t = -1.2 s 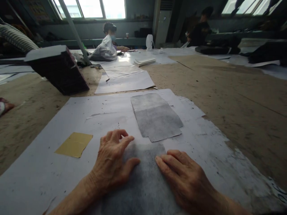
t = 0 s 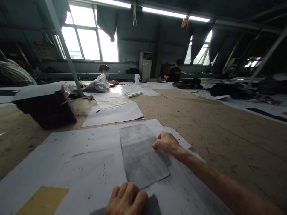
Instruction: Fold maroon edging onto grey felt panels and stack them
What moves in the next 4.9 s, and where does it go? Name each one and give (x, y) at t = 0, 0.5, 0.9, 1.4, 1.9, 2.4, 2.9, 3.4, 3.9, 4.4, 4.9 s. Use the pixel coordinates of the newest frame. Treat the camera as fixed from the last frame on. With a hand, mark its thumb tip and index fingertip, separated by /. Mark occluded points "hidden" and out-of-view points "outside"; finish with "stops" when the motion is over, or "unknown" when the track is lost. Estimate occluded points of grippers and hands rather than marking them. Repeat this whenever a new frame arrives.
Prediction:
stack of grey felt panels: (143, 153) (140, 156) (203, 175) (213, 174) stops
right hand: (155, 146)/(158, 141) (159, 136)/(164, 145) (215, 154)/(220, 154) outside outside/(157, 209) outside/(157, 207) outside/(156, 200) outside/(152, 204) outside/(146, 206) outside outside/(125, 207)

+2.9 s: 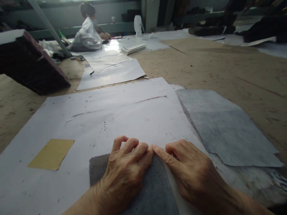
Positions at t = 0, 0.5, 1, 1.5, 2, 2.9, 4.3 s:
grey felt panel with maroon edge: (147, 193) (139, 195) (134, 197) (124, 202) (120, 194) (107, 189) (119, 184)
left hand: (146, 156)/(154, 151) (126, 157)/(139, 152) (125, 159)/(135, 152) (126, 160)/(133, 153) (98, 160)/(113, 153) (86, 163)/(101, 158) (74, 181)/(83, 186)
right hand: (173, 159)/(157, 147) (169, 161)/(153, 150) (168, 162)/(146, 152) (142, 161)/(132, 158) (141, 161)/(126, 152) (124, 163)/(106, 155) (121, 149)/(116, 150)

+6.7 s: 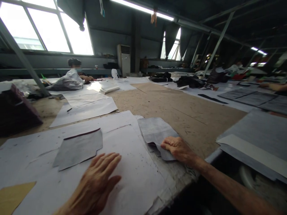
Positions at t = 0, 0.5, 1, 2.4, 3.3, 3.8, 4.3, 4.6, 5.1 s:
grey felt panel with maroon edge: (159, 135) (152, 145) (142, 161) (94, 213) (96, 211) (85, 214) (82, 213) (77, 211) (76, 214)
left hand: (117, 176)/(121, 158) (151, 154)/(148, 141) (117, 138)/(127, 146) (88, 188)/(99, 178) (88, 187)/(99, 180) (65, 191)/(82, 180) (62, 196)/(78, 182) (44, 214)/(66, 197) outside/(62, 203)

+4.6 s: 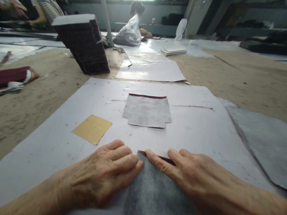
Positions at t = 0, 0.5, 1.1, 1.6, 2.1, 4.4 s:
grey felt panel with maroon edge: (157, 191) (157, 192) (157, 198) (169, 182) (169, 172) (148, 110)
left hand: (131, 174)/(145, 165) (125, 177)/(141, 168) (123, 172)/(149, 159) (131, 177)/(154, 160) (146, 152)/(143, 152) (165, 118)/(172, 104)
right hand: (197, 185)/(153, 153) (186, 178)/(142, 150) (183, 174)/(159, 159) (234, 190)/(209, 178) (223, 159)/(229, 174) outside

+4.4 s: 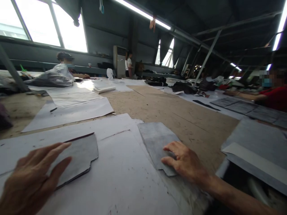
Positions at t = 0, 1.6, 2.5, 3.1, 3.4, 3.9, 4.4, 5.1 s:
left hand: (76, 162)/(80, 146) (130, 144)/(136, 148) outside/(78, 202) outside/(84, 214) outside outside outside outside

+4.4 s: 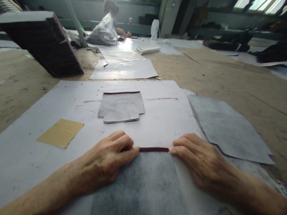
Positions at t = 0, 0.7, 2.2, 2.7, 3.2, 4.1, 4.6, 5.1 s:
grey felt panel with maroon edge: (141, 184) (132, 183) (127, 183) (128, 164) (124, 135) (124, 110) (117, 110) (123, 107)
left hand: (123, 152)/(140, 155) (107, 150)/(126, 149) (88, 169)/(104, 161) (97, 150)/(106, 137) (98, 106)/(101, 112) (110, 90)/(112, 93) unknown
right hand: (183, 153)/(174, 156) (147, 159)/(136, 153) (142, 154)/(105, 149) (147, 155)/(146, 155) (144, 102)/(148, 108) (134, 89)/(136, 93) (139, 91)/(138, 92) (224, 140)/(226, 135)

